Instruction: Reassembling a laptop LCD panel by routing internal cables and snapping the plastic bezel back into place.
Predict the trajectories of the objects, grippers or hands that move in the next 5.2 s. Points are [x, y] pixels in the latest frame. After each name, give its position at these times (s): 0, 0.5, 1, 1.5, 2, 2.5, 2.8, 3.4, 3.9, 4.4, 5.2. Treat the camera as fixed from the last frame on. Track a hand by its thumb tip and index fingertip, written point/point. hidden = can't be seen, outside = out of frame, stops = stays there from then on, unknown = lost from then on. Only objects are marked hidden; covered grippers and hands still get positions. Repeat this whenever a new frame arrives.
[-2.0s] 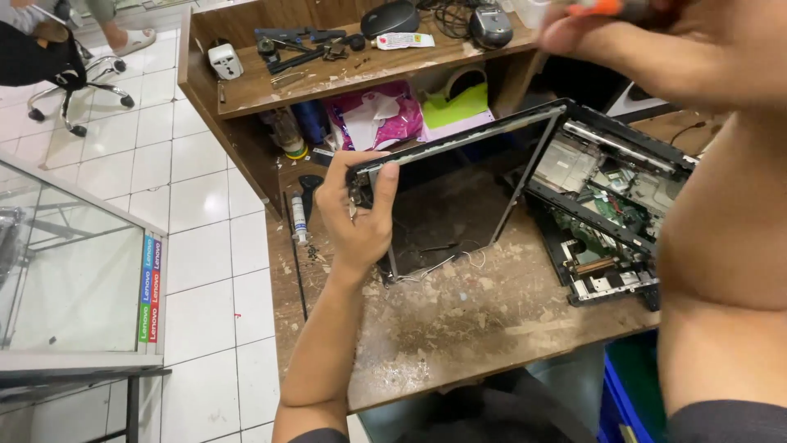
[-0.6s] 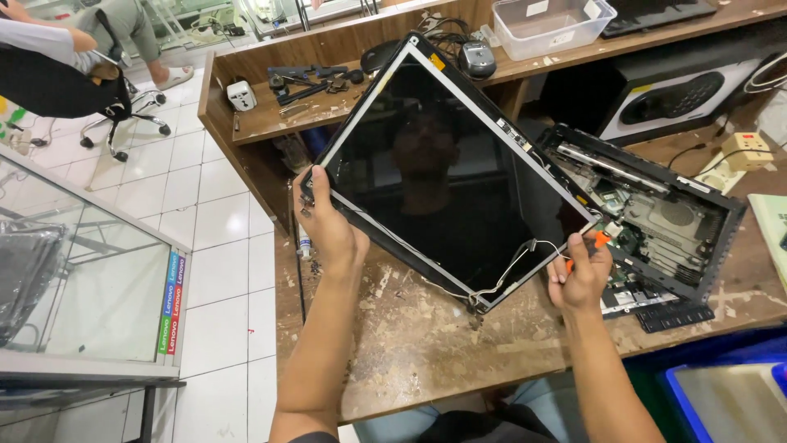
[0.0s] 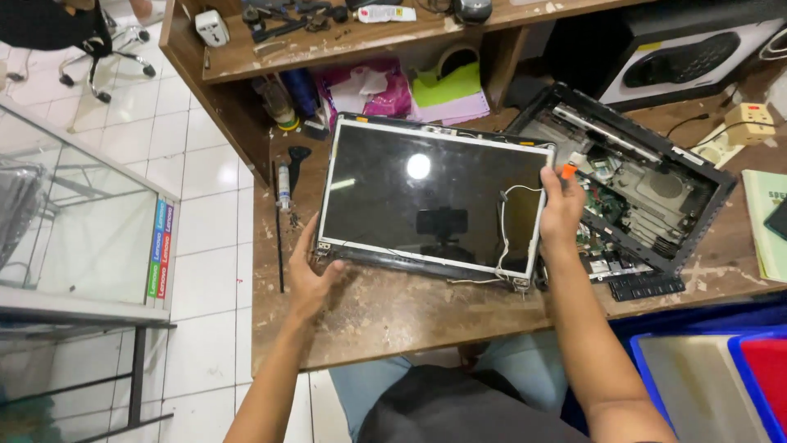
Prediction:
laptop LCD panel assembly: [435, 201] [412, 241] [413, 246] [416, 247] [418, 250] [417, 246] [415, 247] [416, 245] [415, 250] stops
orange and black screwdriver: [569, 171] [495, 180] [488, 185] [470, 165] [460, 186] [463, 191] [465, 193] [467, 187] [474, 177] [480, 175] [487, 202]
left hand: [342, 257]/[322, 214] [320, 276]/[326, 291] [326, 273]/[324, 290] [344, 235]/[334, 250] [380, 212]/[377, 212] [379, 213]/[379, 210] [377, 212]/[377, 209] [370, 211]/[370, 204] [372, 210]/[370, 200] [376, 212]/[374, 206] [376, 212]/[376, 206]
right hand: [541, 170]/[539, 175] [491, 185]/[493, 199] [487, 196]/[496, 199] [476, 179]/[483, 176] [463, 194]/[460, 182] [469, 200]/[468, 191] [470, 201]/[470, 193] [474, 196]/[475, 192] [478, 187]/[483, 182] [487, 190]/[488, 179] [495, 221]/[497, 202]

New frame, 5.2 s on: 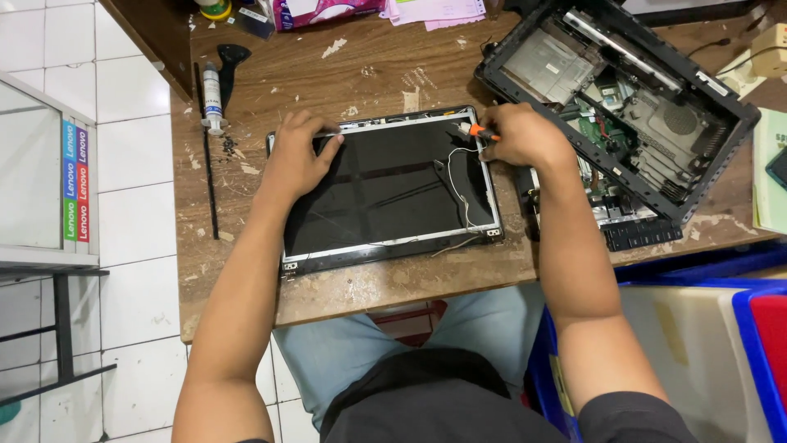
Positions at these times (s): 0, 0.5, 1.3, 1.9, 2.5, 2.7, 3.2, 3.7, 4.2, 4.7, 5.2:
laptop LCD panel assembly: [385, 190] [385, 188] [400, 184] [398, 184] [397, 187] [395, 187] [383, 181] [376, 188] [385, 197] stops
orange and black screwdriver: [476, 130] [474, 142] [483, 124] [488, 113] [479, 118] [480, 115] [492, 89] [521, 63] [474, 112] [447, 109] [408, 133]
thin white antenna cable: [457, 188] [457, 188] [457, 188] [466, 181] [452, 187] [452, 187] [455, 182] [477, 160] [428, 180] [410, 248] [390, 242]
left hand: [338, 137]/[338, 130] [386, 199]/[386, 173] [482, 230]/[488, 219] [473, 182]/[449, 137] [440, 139]/[439, 119] [434, 119]/[424, 107] [435, 93]/[418, 85] [427, 100]/[413, 95] [431, 126]/[436, 118] [419, 205]/[418, 237] [369, 235]/[401, 168]
right hand: [485, 154]/[487, 132] [485, 160]/[485, 149] [480, 137]/[486, 122] [505, 129]/[497, 129] [481, 148]/[494, 132] [482, 138]/[496, 129] [487, 112]/[488, 98] [493, 76]/[492, 65] [438, 141]/[443, 120] [446, 122]/[447, 106] [421, 145]/[412, 125]

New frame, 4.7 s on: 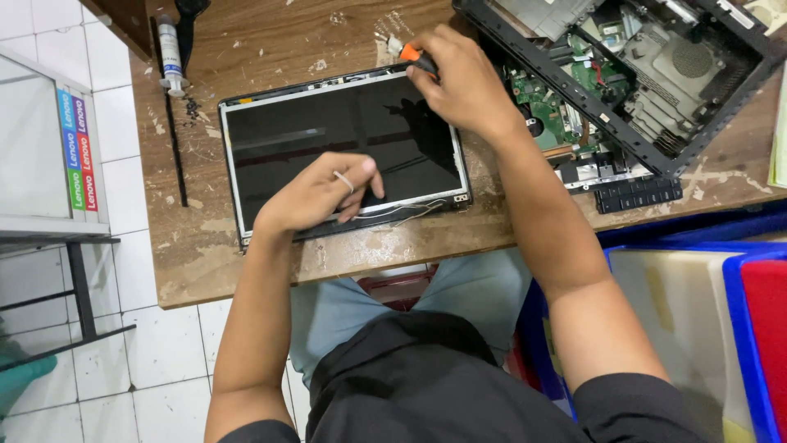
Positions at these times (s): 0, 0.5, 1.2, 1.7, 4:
orange and black screwdriver: [411, 54] [362, 83] [345, 84] [261, 49] [277, 65]
thin white antenna cable: [375, 210] [352, 205] [367, 201] stops
left hand: [372, 164]/[376, 199] [315, 197]/[347, 122] [343, 79]/[351, 107] [271, 52]/[256, 69] [270, 79]/[269, 64]
right hand: [410, 70]/[411, 51] [379, 97]/[365, 74] [355, 111]/[346, 70] [396, 79]/[406, 50] unknown

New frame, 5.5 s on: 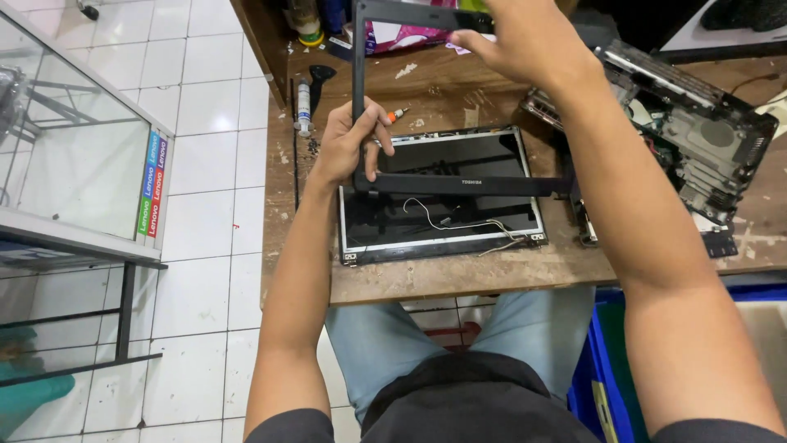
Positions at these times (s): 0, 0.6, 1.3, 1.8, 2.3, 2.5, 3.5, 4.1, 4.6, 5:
orange and black screwdriver: [392, 117] [392, 117] [392, 117] [389, 133] [364, 67] [357, 26] [300, 65] [310, 205] [313, 206] [318, 201]
black plastic Toshiba screen bezel: [465, 105] [448, 131] [440, 157] [441, 152] [440, 150] [439, 147] [471, 146] [500, 113] [496, 118] [478, 142]
left hand: [374, 106]/[386, 125] [349, 123]/[360, 127] [347, 170]/[322, 146] [376, 143]/[372, 125] [357, 71]/[354, 63] [343, 33]/[339, 29] [280, 84]/[274, 78] [317, 212]/[320, 229] [322, 214]/[320, 240] [332, 215]/[331, 219]
right hand: [465, 41]/outside [546, 167]/[568, 128] [526, 192]/[526, 175] [533, 197]/[534, 185] [539, 193]/[536, 184] [538, 195]/[535, 183] [572, 185]/[574, 184] [592, 177]/[594, 176] [589, 175]/[591, 175] [578, 184]/[580, 185]

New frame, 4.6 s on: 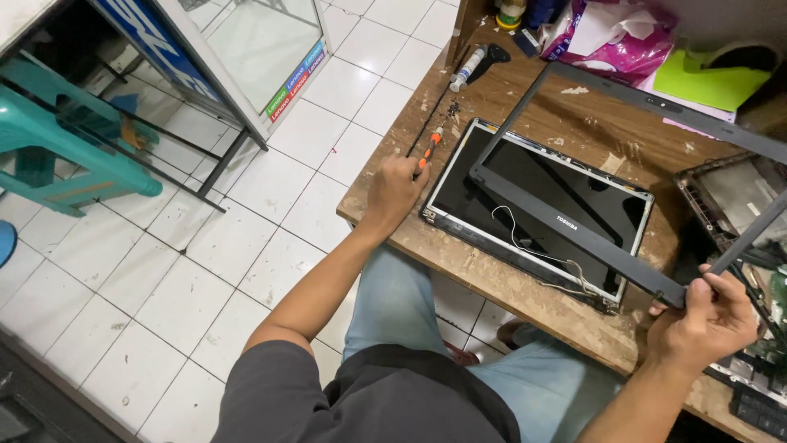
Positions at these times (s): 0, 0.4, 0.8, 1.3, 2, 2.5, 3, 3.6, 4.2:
orange and black screwdriver: [427, 155] [436, 151] [451, 141] [436, 142] [426, 149] stops
black plastic Toshiba screen bezel: [633, 178] [606, 187] [576, 189] [611, 143] [646, 137] [607, 161] [561, 184] [549, 195] [551, 194]
thin white antenna cable: [534, 253] [534, 253] [534, 253] [534, 253] [534, 253] [544, 273] [541, 279] [531, 243] [531, 243]
left hand: [429, 166]/[413, 186] [441, 168]/[437, 171] [453, 168]/[460, 164] [442, 161]/[445, 152] [507, 241]/[525, 197] [518, 282]/[508, 274] [506, 319]/[511, 297] [470, 259]/[476, 257] [439, 227]/[439, 209]
right hand: [701, 276]/[702, 278] [684, 277]/[685, 279] [666, 267]/[669, 267] [697, 249]/[700, 252] [729, 241]/[735, 248] [692, 252]/[700, 260] [644, 264]/[655, 261] [623, 274]/[642, 252] [632, 279]/[651, 261]

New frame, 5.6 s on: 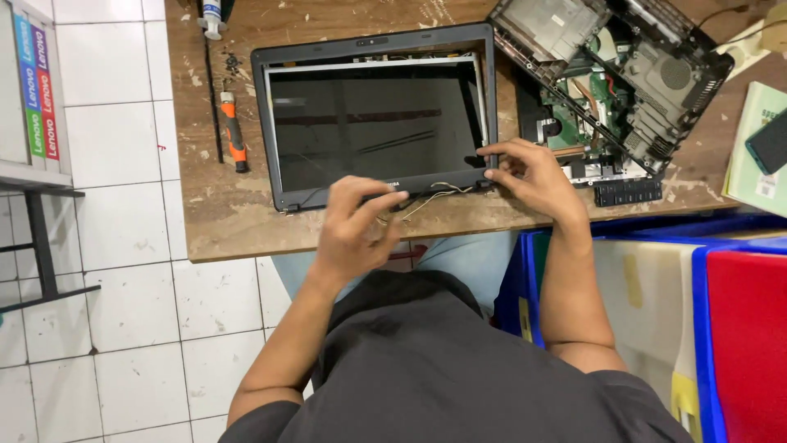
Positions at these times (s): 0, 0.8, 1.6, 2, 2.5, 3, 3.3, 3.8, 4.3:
black plastic Toshiba screen bezel: [375, 116] [374, 115] [367, 121] [367, 134] [368, 132] [367, 133] [368, 131] [372, 134] [375, 135]
thin white antenna cable: [424, 202] [373, 219] [373, 219] [373, 219] [373, 219] [373, 219] [373, 219] [373, 219] [438, 206]
left hand: [398, 215]/[406, 198] [466, 191]/[467, 187] [459, 195]/[463, 180] [460, 198]/[461, 188] [460, 198]/[466, 188] [460, 201]/[463, 189] [461, 199]/[464, 190] [454, 194]/[459, 189] [424, 228]/[414, 227]
right hand: [487, 174]/[479, 151] [485, 173]/[479, 163] [476, 166]/[475, 128] [472, 166]/[483, 137] [472, 169]/[484, 159] [485, 187]/[475, 166] [486, 203]/[477, 191] [477, 204]/[470, 191] [470, 205]/[473, 194]

